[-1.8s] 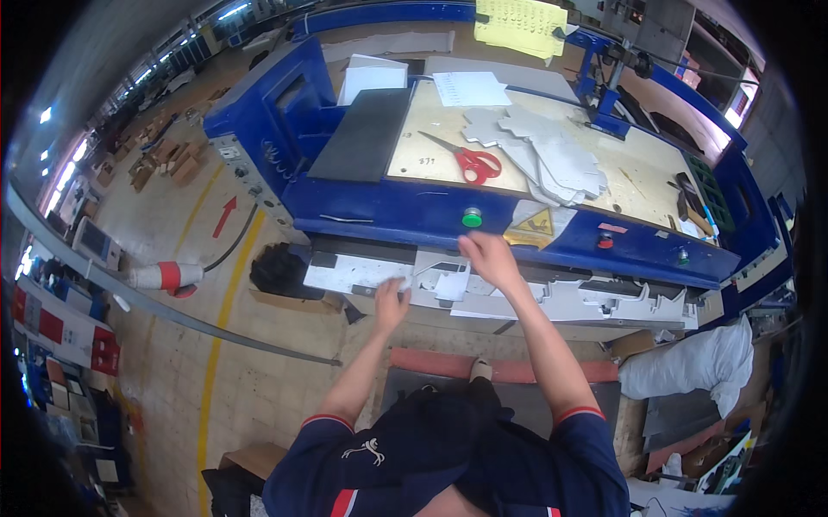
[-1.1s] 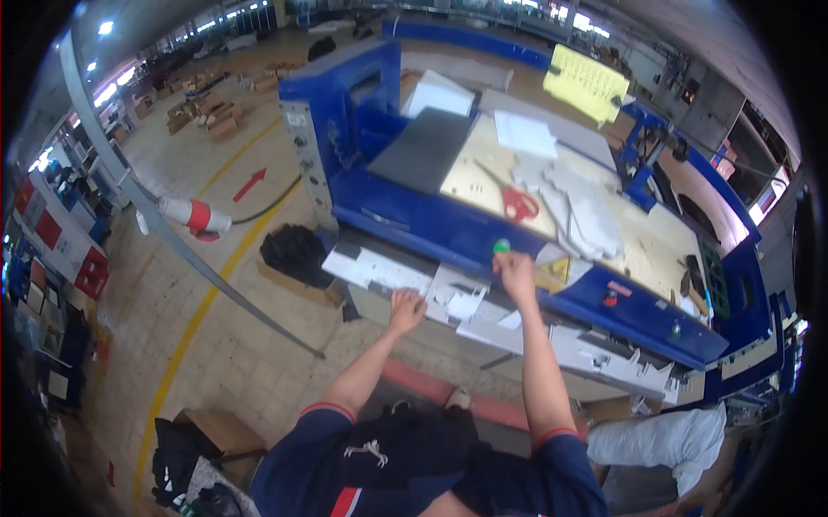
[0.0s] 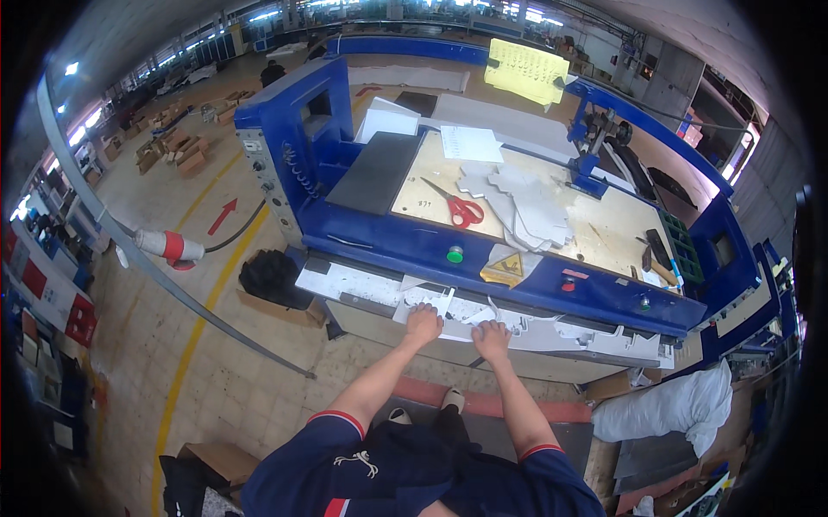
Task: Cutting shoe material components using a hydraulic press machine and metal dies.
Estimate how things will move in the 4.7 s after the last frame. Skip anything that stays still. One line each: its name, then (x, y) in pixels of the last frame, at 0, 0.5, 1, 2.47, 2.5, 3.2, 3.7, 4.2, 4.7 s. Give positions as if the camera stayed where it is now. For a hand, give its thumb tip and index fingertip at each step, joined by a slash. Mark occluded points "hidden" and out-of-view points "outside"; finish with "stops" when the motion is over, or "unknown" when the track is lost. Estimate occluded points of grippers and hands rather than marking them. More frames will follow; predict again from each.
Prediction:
green cutting die with red foam pads: hidden (446, 291) (445, 327) (517, 343) (518, 344) (521, 325) (522, 323) (524, 323) (524, 312)
large grey sheets with cut-outs: (524, 328) (509, 345) (513, 370) (513, 370) (513, 370) (513, 370) (513, 370) (513, 370) (513, 359)
sliding press tray with black cutting board: (479, 315) (471, 339) (457, 393) (457, 393) (457, 393) (457, 393) (457, 393) (457, 393) (467, 382)
left hand: (440, 318)/(433, 315) (432, 350)/(423, 346) (398, 345)/(404, 300) (485, 367)/(465, 322) (488, 364)/(466, 322) (491, 354)/(471, 314) (490, 353)/(476, 313) (489, 356)/(477, 314) (487, 346)/(473, 311)
right hand: (474, 330)/(480, 327) (471, 367)/(477, 359) (406, 342)/(416, 304) (553, 368)/(562, 354) (551, 368)/(561, 349) (554, 341)/(561, 322) (554, 340)/(561, 325) (555, 345)/(561, 332) (566, 338)/(575, 323)

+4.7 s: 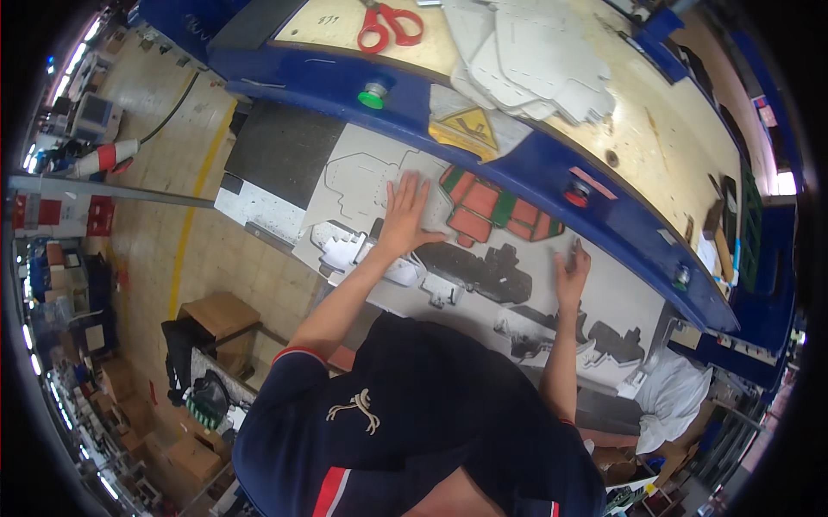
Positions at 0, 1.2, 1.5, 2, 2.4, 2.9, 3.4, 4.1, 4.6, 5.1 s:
green cutting die with red foam pads: (501, 209) (501, 209) (501, 209) (501, 209) (489, 243) (586, 322) (557, 297) (573, 316) (580, 326) (608, 309)
large grey sheets with cut-outs: (485, 255) (508, 236) (507, 232) (488, 245) (480, 276) (480, 276) (480, 276) (480, 276) (480, 276) (489, 275)
sliding press tray with black cutting board: (446, 252) (480, 193) (473, 196) (451, 235) (450, 277) (450, 277) (450, 277) (450, 277) (450, 277) (464, 270)
left hand: (443, 235)/(431, 186) (480, 253)/(465, 250) (483, 250)/(468, 248) (451, 282)/(435, 287) (434, 188)/(439, 165) (434, 189)/(438, 169) (492, 304)/(509, 249) (500, 297)/(507, 261) (497, 300)/(505, 266) (506, 284)/(513, 241)
right hand: (556, 258)/(576, 243) (530, 273)/(540, 278) (528, 271)/(538, 278) (500, 323)/(515, 328) (428, 237)/(455, 197) (616, 340)/(622, 330) (578, 338)/(567, 347) (573, 327)/(598, 308) (571, 331)/(596, 314) (584, 319)/(610, 301)

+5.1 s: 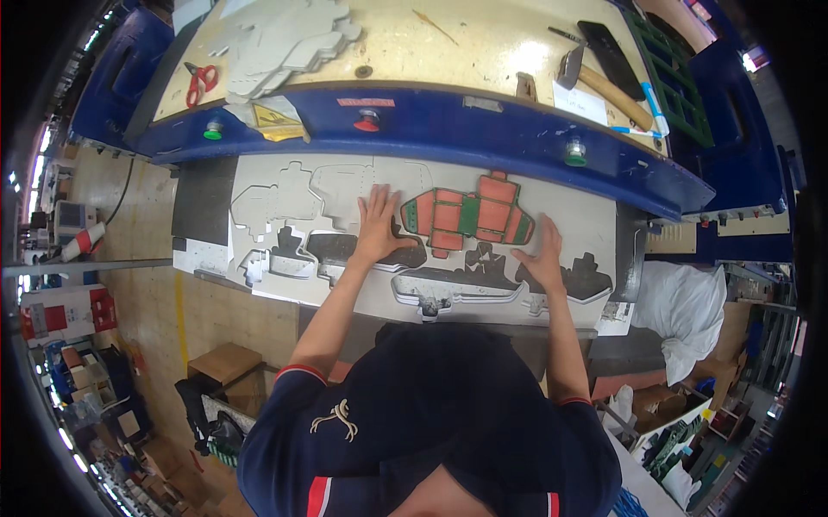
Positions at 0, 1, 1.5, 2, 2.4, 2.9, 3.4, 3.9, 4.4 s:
green cutting die with red foam pads: (467, 215) (467, 215) (467, 215) (467, 215) (442, 220) (439, 223) (586, 252) (571, 238) (584, 229)
large grey sheets with cut-outs: (420, 243) (416, 190) (417, 192) (419, 218) (421, 230) stops
sliding press tray with black cutting board: (401, 248) (385, 176) (387, 176) (384, 202) (391, 239) stops
left hand: (411, 240)/(398, 197) (457, 235)/(448, 232) (457, 233)/(449, 230) (449, 269)/(441, 269) (436, 268)/(428, 272) (436, 263)/(427, 270) (442, 256)/(433, 247) (510, 272)/(493, 206) (527, 257)/(509, 200)
right hand: (518, 249)/(540, 219) (511, 232)/(516, 231) (499, 247)/(508, 246) (492, 294)/(504, 289) (422, 238)/(425, 190) (455, 240)/(454, 187) (645, 244)/(623, 240) (591, 263)/(600, 266) (609, 230)/(607, 222)

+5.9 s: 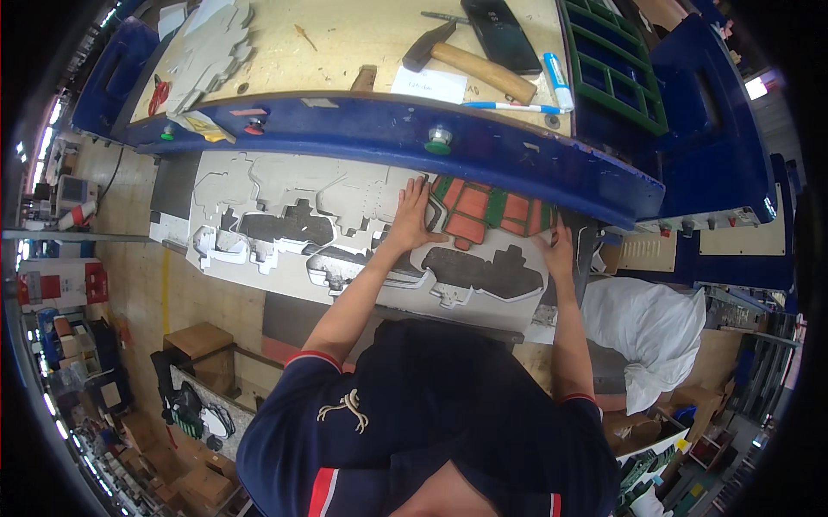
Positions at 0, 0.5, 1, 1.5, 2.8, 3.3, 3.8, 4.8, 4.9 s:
green cutting die with red foam pads: (494, 209) hidden hidden hidden (488, 231) (566, 297) (542, 309) (527, 306) (527, 306)
large grey sheets with cut-outs: (369, 233) (376, 211) (359, 237) stops
sliding press tray with black cutting board: (356, 235) (366, 201) (364, 190) (356, 184) (341, 238) stops
left hand: (442, 236)/(424, 181) (437, 275)/(433, 262) (444, 254)/(436, 243) (445, 245)/(436, 236) (431, 201)/(436, 181) (431, 220)/(431, 214) (443, 247)/(448, 256) (445, 267)/(443, 265) (436, 270)/(421, 257)
right hand: (535, 238)/(555, 215) (451, 173)/(449, 169) (479, 272)/(487, 254) (480, 269)/(490, 247) (440, 236)/(456, 198) (572, 297)/(604, 284) (520, 321)/(532, 284) (547, 266)/(547, 261) (540, 284)/(544, 279)

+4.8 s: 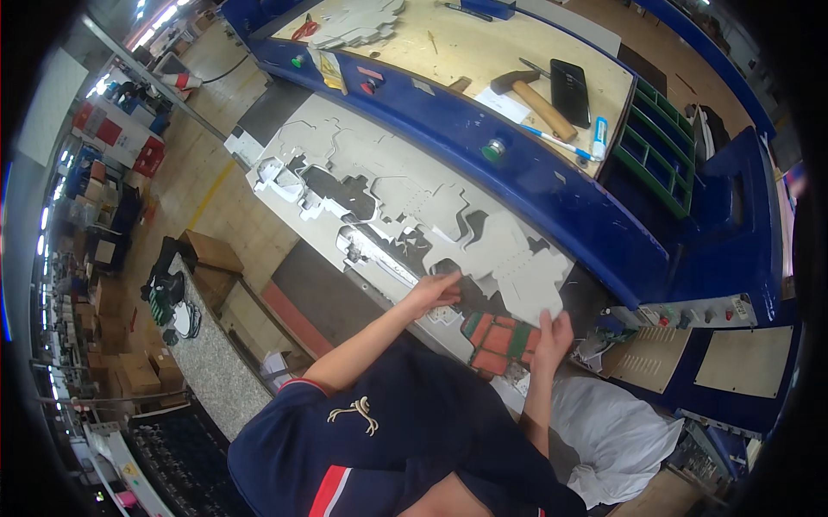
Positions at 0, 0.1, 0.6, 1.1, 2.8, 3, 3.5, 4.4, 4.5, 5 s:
stack of grey die-cut pieces: (515, 262) (503, 266) (491, 218) (482, 254) (439, 214) (431, 211) (437, 213) (397, 205) (363, 185) (386, 166)
left hand: (458, 275)/(457, 277) (449, 268)/(442, 254) (470, 216)/(468, 209) (469, 226)/(470, 222) (430, 233)/(435, 237) (437, 234)/(439, 241) (446, 225)/(444, 230) (380, 202)/(397, 202) (363, 175)/(371, 187) (389, 153)/(388, 148)
right hand: (544, 310)/(546, 307) (531, 317)/(536, 314) (516, 276)/(520, 276) (466, 266)/(458, 274) (460, 241)/(469, 241) (461, 249)/(479, 241) (499, 240)/(487, 240) (360, 248)/(379, 230) (342, 242)/(364, 217) (441, 195)/(430, 198)

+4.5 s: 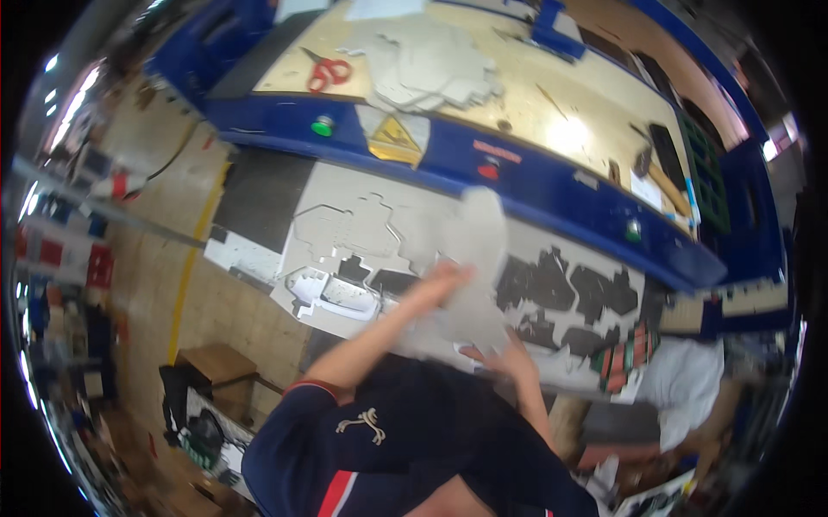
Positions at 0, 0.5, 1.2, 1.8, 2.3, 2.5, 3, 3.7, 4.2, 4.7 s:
stack of grey die-cut pieces: (466, 278) (450, 236) (448, 236) (451, 237) (448, 230) (447, 230) (456, 233) (462, 234) (457, 233) (398, 205)
left hand: (472, 270)/(472, 276) (459, 223)/(443, 213) (452, 232)/(444, 209) (448, 228)/(436, 209) (458, 219)/(440, 212) (453, 214)/(435, 202) (468, 214)/(453, 203) (471, 221)/(466, 200) (456, 211)/(452, 197) (377, 197)/(381, 201)
right hand: (469, 351)/(479, 314) (521, 252)/(505, 257) (493, 256)/(493, 259) (511, 243)/(487, 241) (509, 246)/(488, 243) (514, 246)/(486, 242) (508, 240)/(500, 234) (496, 252)/(494, 247) (501, 246)/(485, 244) (523, 264)/(513, 261)

